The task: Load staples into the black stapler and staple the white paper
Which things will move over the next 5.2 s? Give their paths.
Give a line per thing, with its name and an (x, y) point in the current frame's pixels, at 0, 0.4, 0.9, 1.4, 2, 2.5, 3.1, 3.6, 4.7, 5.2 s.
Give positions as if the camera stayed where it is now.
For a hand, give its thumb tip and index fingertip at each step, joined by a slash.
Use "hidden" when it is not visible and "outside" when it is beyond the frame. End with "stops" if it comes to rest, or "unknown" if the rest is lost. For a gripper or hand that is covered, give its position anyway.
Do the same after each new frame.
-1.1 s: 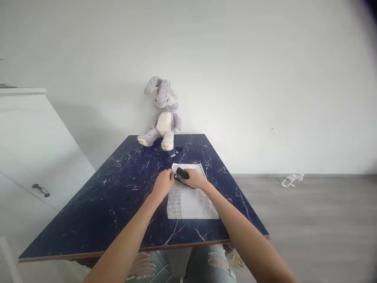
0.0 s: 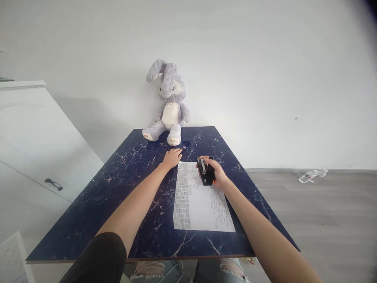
black stapler: (206, 171) (200, 182) (197, 174) (186, 176) (189, 177) (188, 177) (183, 183) (197, 168) (206, 166) (205, 176)
white printed paper: (201, 197) (201, 197) (201, 197) (201, 197) (201, 197) (201, 197) (201, 197) (191, 200) (179, 209) (179, 206)
left hand: (182, 155)/(183, 151) (164, 163)/(161, 157) (175, 191)/(179, 173) (176, 190)/(180, 171) (177, 189)/(180, 169) (175, 183)/(179, 170) (177, 189)/(176, 183) (177, 170)/(177, 169) (186, 183)/(192, 177) (184, 181)/(192, 178)
right hand: (205, 159)/(200, 159) (194, 181)/(198, 180) (191, 170)/(198, 172) (181, 176)/(181, 172) (196, 161)/(193, 171) (191, 160)/(192, 170) (177, 188)/(178, 184) (194, 153)/(198, 161) (204, 156)/(202, 153) (196, 175)/(192, 171)

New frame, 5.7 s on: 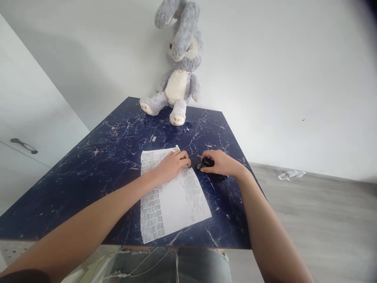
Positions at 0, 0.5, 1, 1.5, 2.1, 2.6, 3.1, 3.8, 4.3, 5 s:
black stapler: (211, 167) (206, 170) (200, 168) (194, 170) (191, 171) (201, 168) (211, 165) (189, 170) (190, 175) (188, 170)
white printed paper: (171, 192) (173, 191) (175, 187) (176, 187) (176, 191) (178, 194) (178, 193) stops
left hand: (187, 164)/(189, 166) (186, 162)/(192, 162) (192, 192)/(200, 169) (191, 186)/(193, 159) (191, 191)/(198, 164) (191, 192)/(196, 163) unknown
right hand: (201, 169)/(201, 163) (198, 181)/(198, 176) (191, 176)/(193, 172) (187, 156)/(195, 169) (190, 161)/(192, 170) (188, 160)/(188, 165) (207, 171)/(209, 168) (183, 166)/(189, 168) (198, 184)/(188, 170) (198, 183)/(189, 172)

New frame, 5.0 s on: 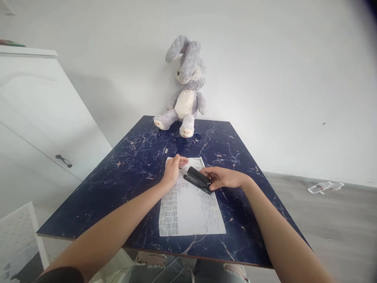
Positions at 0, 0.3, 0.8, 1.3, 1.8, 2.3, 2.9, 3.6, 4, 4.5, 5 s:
black stapler: (199, 179) (199, 180) (198, 165) (196, 165) (196, 165) (196, 165) (199, 173) (203, 179) stops
strip of silver staples: hidden hidden hidden hidden hidden hidden (184, 153) (196, 163) (217, 159) stops
left hand: (180, 152)/(189, 161) (181, 152)/(189, 161) (186, 155)/(191, 158) (188, 157)/(190, 159) (190, 160)/(190, 161) (188, 158)/(188, 161) (186, 157)/(186, 152) (198, 168)/(192, 165) (170, 152)/(173, 147) (162, 156)/(166, 151) (164, 151)/(166, 151)
right hand: (209, 191)/(200, 181) (198, 183)/(196, 178) (197, 168)/(195, 164) (205, 167)/(191, 157) (203, 167)/(190, 156) (204, 167)/(191, 156) (202, 179)/(202, 177) (197, 169)/(194, 162) (218, 158)/(218, 157) (206, 170)/(205, 167) (203, 182)/(205, 179)

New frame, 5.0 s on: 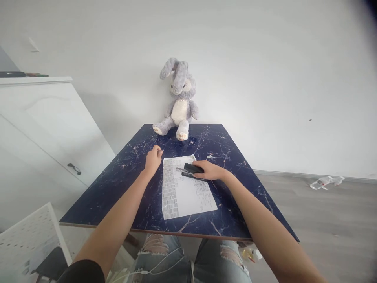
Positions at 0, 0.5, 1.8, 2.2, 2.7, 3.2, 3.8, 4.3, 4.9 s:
black stapler: (194, 171) (193, 170) (193, 170) (192, 174) (205, 163) (212, 171) (203, 180) stops
white printed paper: (186, 186) (186, 186) (186, 186) (186, 186) (186, 186) (185, 185) (182, 183) stops
strip of silver staples: (161, 150) (179, 161) hidden hidden hidden hidden hidden hidden hidden
left hand: (162, 152)/(163, 152) (181, 164)/(184, 163) (178, 170)/(183, 169) (183, 176)/(186, 171) (185, 163)/(187, 161) (190, 174)/(195, 167) (191, 179)/(199, 173) (190, 186)/(198, 179) (192, 186)/(198, 178)
right hand: (194, 175)/(197, 172) (194, 174)/(195, 173) (193, 174)/(194, 172) (191, 176)/(194, 175) (201, 166)/(206, 165) (211, 176)/(213, 174) (202, 190)/(198, 186) (202, 190)/(200, 185) (190, 169)/(195, 178)

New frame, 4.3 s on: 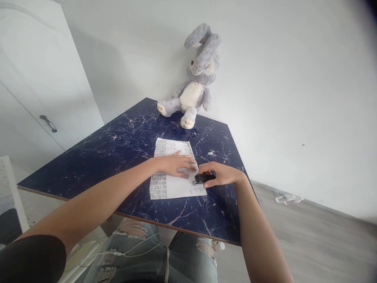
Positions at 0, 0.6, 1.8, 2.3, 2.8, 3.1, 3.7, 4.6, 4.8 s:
black stapler: (205, 178) (200, 178) (213, 178) (191, 160) (207, 172) (150, 154) stops
white printed paper: (176, 170) (176, 171) (177, 171) (179, 182) (175, 179) stops
strip of silver staples: (211, 153) (211, 153) (211, 153) (211, 153) (211, 153) (213, 154) (190, 145) (157, 134) (157, 133)
left hand: (188, 179)/(197, 173) (190, 179)/(196, 172) (189, 180)/(199, 172) (196, 176)/(186, 180) (182, 147)/(170, 153) (171, 131)/(162, 144) (149, 120)/(137, 130) (136, 135)/(135, 140) (136, 136)/(135, 140)
right hand: (205, 187)/(200, 181) (192, 161)/(195, 172) (213, 183)/(216, 181) (191, 160)/(196, 164) (208, 175)/(211, 177) (217, 156)/(215, 152) (180, 150)/(183, 143) (157, 135)/(153, 130) (148, 133)/(144, 135)

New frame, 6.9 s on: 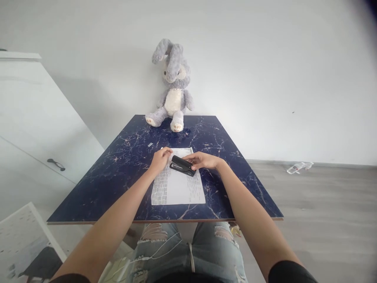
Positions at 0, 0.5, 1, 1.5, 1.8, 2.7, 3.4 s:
black stapler: (183, 165) (181, 168) (177, 156) (177, 155) (178, 155) (177, 155) (181, 167)
left hand: (170, 152)/(174, 153) (164, 147)/(171, 152) (163, 142)/(171, 147) (174, 151)/(174, 150) (172, 149)/(172, 149) (170, 147)/(172, 150) (176, 154)/(177, 152)
right hand: (192, 171)/(181, 162) (184, 173)/(176, 161) (187, 161)/(173, 152) (185, 155)/(174, 149) (187, 155)/(176, 149) (186, 155)/(175, 150) (177, 157)/(176, 150)

